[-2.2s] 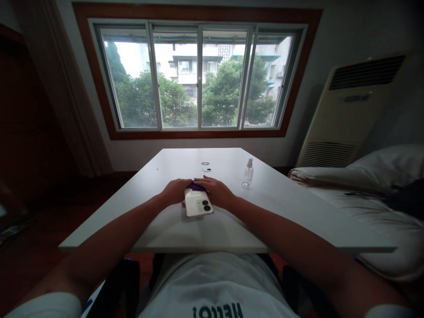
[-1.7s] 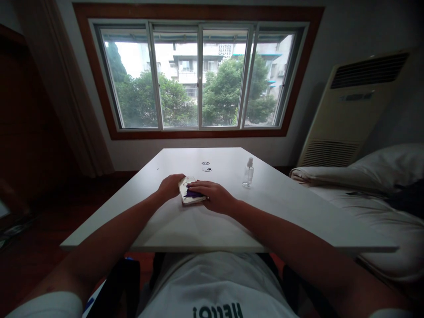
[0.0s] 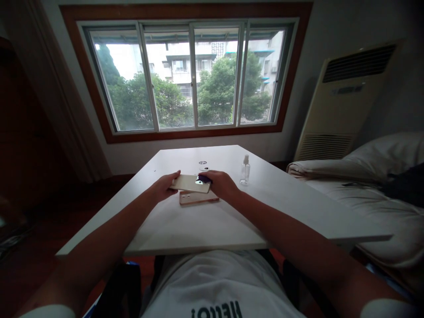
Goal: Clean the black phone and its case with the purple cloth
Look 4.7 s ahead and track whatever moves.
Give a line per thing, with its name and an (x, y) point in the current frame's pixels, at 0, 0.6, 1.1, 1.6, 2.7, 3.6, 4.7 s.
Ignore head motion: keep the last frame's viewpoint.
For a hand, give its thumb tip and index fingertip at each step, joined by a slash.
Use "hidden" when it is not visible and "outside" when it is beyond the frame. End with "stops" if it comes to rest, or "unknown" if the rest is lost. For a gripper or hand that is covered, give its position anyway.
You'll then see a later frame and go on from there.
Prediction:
white smartphone: (190, 183) (195, 180) (196, 186) (199, 193) (198, 192) (201, 196) (197, 199)
purple cloth: (203, 178) (209, 172) (192, 195) (204, 185) (192, 193) (197, 191) (200, 187)
left hand: (181, 172)/(180, 178) (187, 176)/(189, 177) (191, 187)/(195, 186) (197, 193)/(197, 190) (196, 205)/(195, 186) (197, 205)/(198, 189) (195, 208)/(194, 182)
right hand: (209, 181)/(197, 177) (210, 174)/(206, 172) (195, 196)/(185, 193) (204, 186)/(203, 184) (196, 197)/(191, 196) (198, 183)/(200, 178) (202, 189)/(196, 187)

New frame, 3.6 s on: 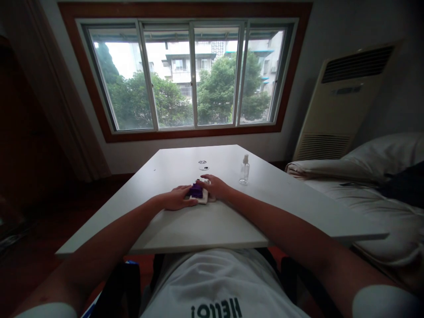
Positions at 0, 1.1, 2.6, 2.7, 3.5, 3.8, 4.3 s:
white smartphone: (201, 195) (196, 198) (196, 199) (196, 199) (193, 202) (194, 197) (196, 196)
purple cloth: (197, 190) (200, 187) (198, 188) (199, 187) (192, 196) (195, 184) (198, 180)
left hand: (196, 204)/(197, 189) (195, 207)/(194, 182) (194, 208)/(195, 183) (194, 208)/(195, 183) (194, 208)/(194, 181) (197, 198)/(198, 181) (192, 178)/(192, 182)
right hand: (197, 182)/(200, 177) (201, 189)/(196, 187) (203, 191)/(196, 191) (204, 190)/(197, 189) (197, 197)/(189, 198) (200, 182)/(196, 180) (201, 174)/(198, 173)

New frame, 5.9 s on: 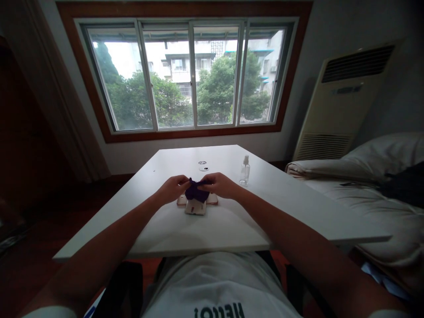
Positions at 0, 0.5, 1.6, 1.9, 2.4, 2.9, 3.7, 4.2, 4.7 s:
purple cloth: (197, 191) (195, 177) (198, 208) (199, 203) (196, 201) (196, 191) (197, 203) (198, 204) (198, 201)
left hand: (192, 183)/(190, 187) (191, 177)/(190, 179) (199, 201)/(196, 201) (195, 199)/(195, 199) (190, 189)/(193, 190) (190, 177)/(195, 181) (193, 186)/(192, 186) (191, 194)/(192, 194) (187, 182)/(188, 184)
right hand: (200, 188)/(200, 187) (202, 175)/(200, 172) (197, 196)/(206, 201) (198, 183)/(201, 193) (204, 202)/(201, 193) (203, 176)/(201, 173) (203, 184)/(203, 184) (206, 186)/(204, 184) (208, 182)/(206, 179)

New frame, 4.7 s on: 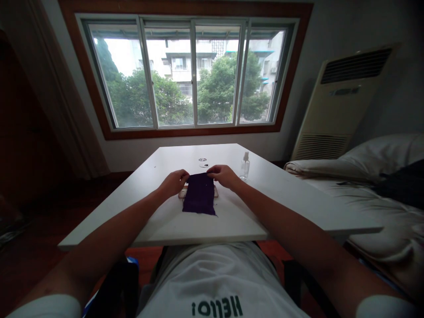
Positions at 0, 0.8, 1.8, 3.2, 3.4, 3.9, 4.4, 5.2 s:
left hand: (189, 175)/(189, 178) (191, 184)/(190, 187) (190, 180)/(192, 183) (194, 188)/(192, 189) (192, 182)/(191, 183) (194, 185)/(191, 189) (193, 189)/(194, 188) (195, 191)/(196, 190)
right hand: (209, 175)/(207, 173) (213, 190)/(209, 188) (211, 182)/(208, 182) (210, 188)/(205, 187) (208, 182)/(205, 182) (206, 189)/(206, 189) (208, 189)/(205, 189) (205, 192)/(202, 190)

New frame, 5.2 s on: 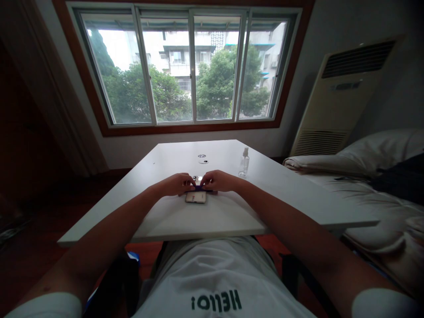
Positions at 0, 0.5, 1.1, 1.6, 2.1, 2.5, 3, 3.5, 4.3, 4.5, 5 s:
purple cloth: (199, 188) (197, 200) (198, 174) (202, 176) (203, 177) (199, 180) (194, 190) (195, 188) (197, 180) (194, 183) (201, 176)
left hand: (194, 187)/(195, 186) (192, 199)/(192, 197) (197, 174)/(193, 176) (199, 193)/(197, 179) (199, 193)/(197, 180) (198, 193)/(196, 181) (194, 200)/(197, 182) (190, 202)/(194, 180) (187, 205)/(191, 176) (188, 203)/(189, 173) (195, 193)/(190, 172)
right hand: (205, 188)/(201, 186) (205, 200)/(200, 200) (195, 178)/(193, 167) (204, 176)/(202, 173) (203, 177)/(200, 176) (201, 182)/(197, 179) (196, 190)/(191, 187) (198, 188)/(193, 185) (200, 183)/(196, 179) (195, 185)/(190, 182) (202, 177)/(201, 175)

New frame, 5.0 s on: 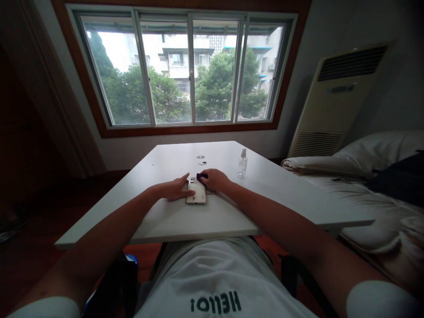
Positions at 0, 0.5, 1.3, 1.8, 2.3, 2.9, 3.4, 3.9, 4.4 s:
purple cloth: (200, 177) (195, 179) (200, 183) (204, 177) (202, 184) (205, 188) (200, 183) (194, 178) (198, 179)
right hand: (201, 178)/(200, 176) (197, 180)/(195, 178) (202, 185)/(199, 183) (205, 180)/(202, 177) (204, 186)/(201, 183) (207, 187)/(203, 186) (202, 182)/(200, 181) (196, 177)/(192, 175) (200, 179)/(195, 177)

